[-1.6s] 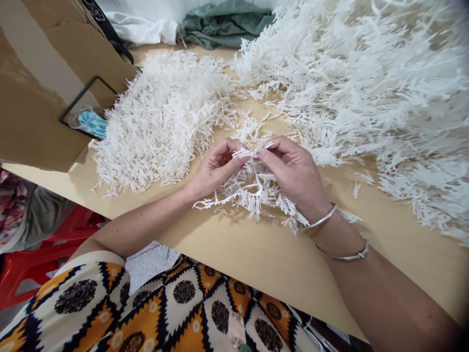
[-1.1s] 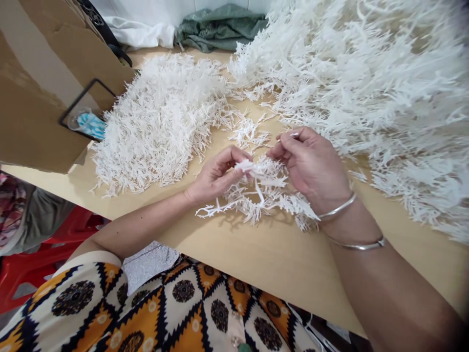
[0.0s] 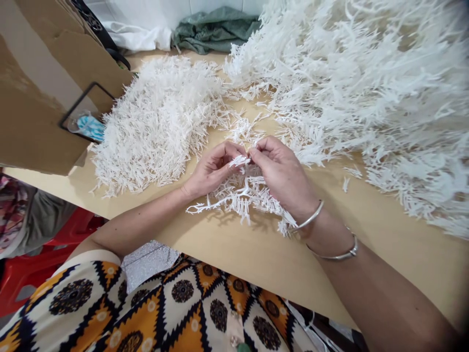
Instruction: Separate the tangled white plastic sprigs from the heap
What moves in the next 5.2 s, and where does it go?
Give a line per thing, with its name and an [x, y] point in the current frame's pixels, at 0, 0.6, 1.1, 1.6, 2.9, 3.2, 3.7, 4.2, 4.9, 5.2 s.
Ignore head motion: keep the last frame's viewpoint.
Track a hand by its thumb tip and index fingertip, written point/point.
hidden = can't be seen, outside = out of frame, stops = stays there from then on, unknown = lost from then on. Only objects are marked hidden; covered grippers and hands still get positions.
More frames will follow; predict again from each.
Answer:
white plastic branched sprig: [248, 191] [253, 188] [243, 190] [250, 188] [253, 189] [250, 190] [254, 189] [247, 180] [250, 181] [251, 176]
left hand: [244, 166]/[242, 164] [250, 162]/[241, 163] [248, 155]/[237, 158] [250, 163]/[243, 161] [251, 166]/[244, 167] [250, 162]/[240, 166] [251, 165]/[243, 167] [229, 144]/[227, 148] [242, 162]/[232, 148] [240, 153]/[233, 146]
right hand: [246, 150]/[253, 157] [263, 139]/[267, 129] [246, 153]/[245, 154] [260, 147]/[262, 142] [270, 136]/[270, 139] [250, 148]/[247, 139] [267, 136]/[266, 129] [252, 151]/[244, 146] [257, 145]/[263, 142] [263, 141]/[264, 137]

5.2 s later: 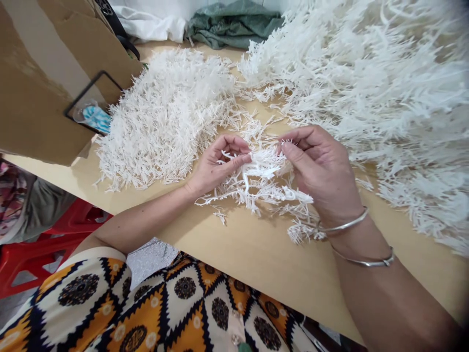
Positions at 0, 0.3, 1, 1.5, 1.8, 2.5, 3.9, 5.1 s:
white plastic branched sprig: [262, 181] [256, 187] [260, 189] [267, 195] [266, 188] [264, 190] [264, 189] [266, 193]
left hand: [252, 156]/[244, 148] [254, 158]/[245, 149] [259, 164]/[253, 166] [259, 172]/[254, 174] [262, 166]/[255, 168] [262, 166]/[257, 168] stops
right hand: [278, 146]/[280, 142] [253, 167]/[256, 149] [263, 155]/[260, 159] [278, 147]/[277, 153] [289, 142]/[281, 130] [261, 161]/[261, 156] [261, 156]/[270, 165] [261, 158]/[263, 161]

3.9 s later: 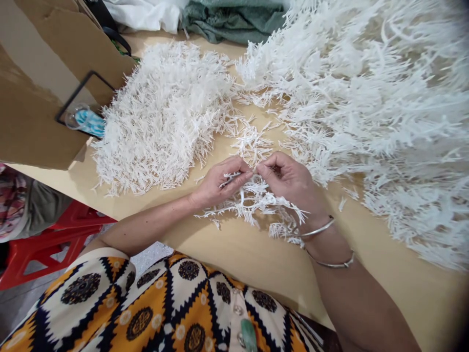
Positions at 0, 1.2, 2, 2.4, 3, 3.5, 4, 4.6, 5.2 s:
white plastic branched sprig: [256, 199] [258, 204] [259, 203] [265, 200] [257, 204] [266, 213] [266, 203] [282, 176] [356, 157]
left hand: [254, 177]/[250, 180] [255, 179]/[252, 181] [255, 181]/[250, 182] [256, 194]/[251, 194] [256, 182]/[249, 184] [261, 205]/[255, 205] [254, 187]/[261, 186] [279, 71]/[309, 92] unknown
right hand: [255, 167]/[263, 176] [255, 170]/[256, 173] [253, 163]/[265, 173] [297, 143]/[304, 149] [258, 168]/[260, 174] [266, 155]/[270, 164] [292, 146]/[284, 138] [353, 165]/[337, 133] [441, 35]/outside

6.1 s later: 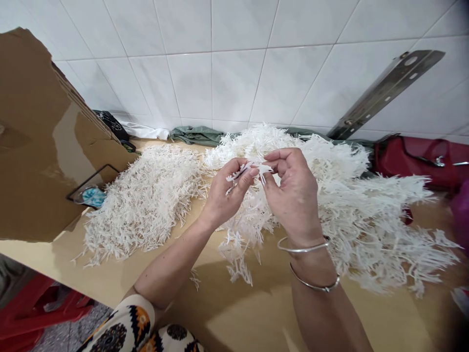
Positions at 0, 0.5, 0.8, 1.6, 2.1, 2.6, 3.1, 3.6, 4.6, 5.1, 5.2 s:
white plastic branched sprig: [248, 215] [249, 216] [247, 213] [247, 216] [247, 212] [269, 230] [248, 215] [249, 215] [244, 210] [248, 215] [248, 215]
left hand: [261, 169]/[253, 173] [260, 168]/[253, 173] [244, 158]/[240, 164] [243, 158]/[234, 167] [256, 163]/[250, 170] [286, 195]/[285, 198] [250, 160]/[245, 174] [258, 163]/[252, 171] [260, 163]/[250, 172] stops
right hand: [262, 173]/[266, 160] [261, 168]/[266, 158] [263, 158]/[258, 158] [237, 177]/[245, 170] [254, 165]/[258, 169] [273, 157]/[271, 170] [251, 171]/[250, 164] [255, 168]/[262, 168] [269, 162]/[261, 156] [261, 160]/[261, 169] [261, 158]/[262, 170]

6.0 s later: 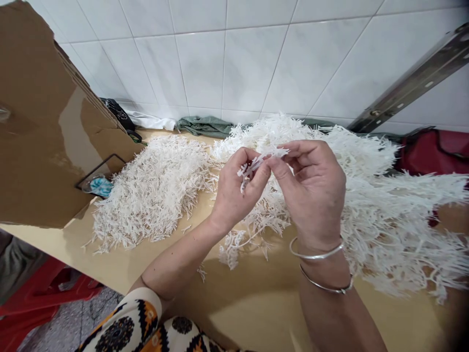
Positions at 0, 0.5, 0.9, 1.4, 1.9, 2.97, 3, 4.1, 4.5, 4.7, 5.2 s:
white plastic branched sprig: [258, 207] [255, 211] [255, 212] [258, 213] [256, 213] [244, 201] [244, 201] [269, 189] [259, 179] [256, 181] [263, 178]
left hand: [279, 159]/[261, 171] [286, 164]/[271, 174] [291, 166]/[273, 177] [286, 159]/[272, 168] [280, 153]/[265, 165] [195, 117]/[238, 126] [189, 116]/[233, 124] [269, 176]/[265, 176] [251, 144]/[245, 152] [243, 139]/[238, 149] [261, 149]/[253, 160]
right hand: [270, 158]/[281, 149] [284, 152]/[277, 145] [284, 153]/[282, 149] [266, 166]/[261, 170] [271, 166]/[274, 160] [273, 157]/[269, 150] [273, 157]/[268, 150] [320, 141]/[315, 139] [299, 142]/[284, 137] [277, 167]/[270, 154] [267, 162]/[290, 144]

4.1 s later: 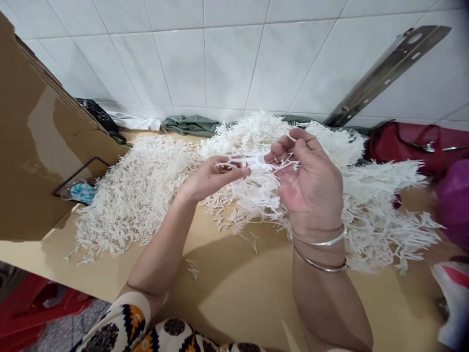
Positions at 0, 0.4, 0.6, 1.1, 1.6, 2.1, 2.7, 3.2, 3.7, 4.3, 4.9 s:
white plastic branched sprig: [253, 184] [242, 175] [239, 177] [245, 174] [230, 174] [233, 188] [243, 192] [233, 208] [228, 206] [230, 211] [200, 253]
left hand: [251, 172]/[248, 172] [232, 141]/[227, 149] [224, 136]/[220, 147] [240, 146]/[235, 157] [205, 126]/[209, 137] [216, 138]/[203, 114] [261, 172]/[252, 171] [259, 172]/[247, 179] [246, 165]/[242, 172] [252, 176]/[249, 182] [229, 206]/[220, 216]
right hand: [295, 136]/[291, 134] [276, 138]/[263, 133] [256, 163]/[251, 151] [248, 158]/[268, 140] [239, 189]/[237, 162] [252, 164]/[259, 151] [263, 161]/[282, 150] [263, 152]/[286, 151] [267, 148]/[275, 141] [254, 163]/[256, 166] [283, 149]/[284, 151]

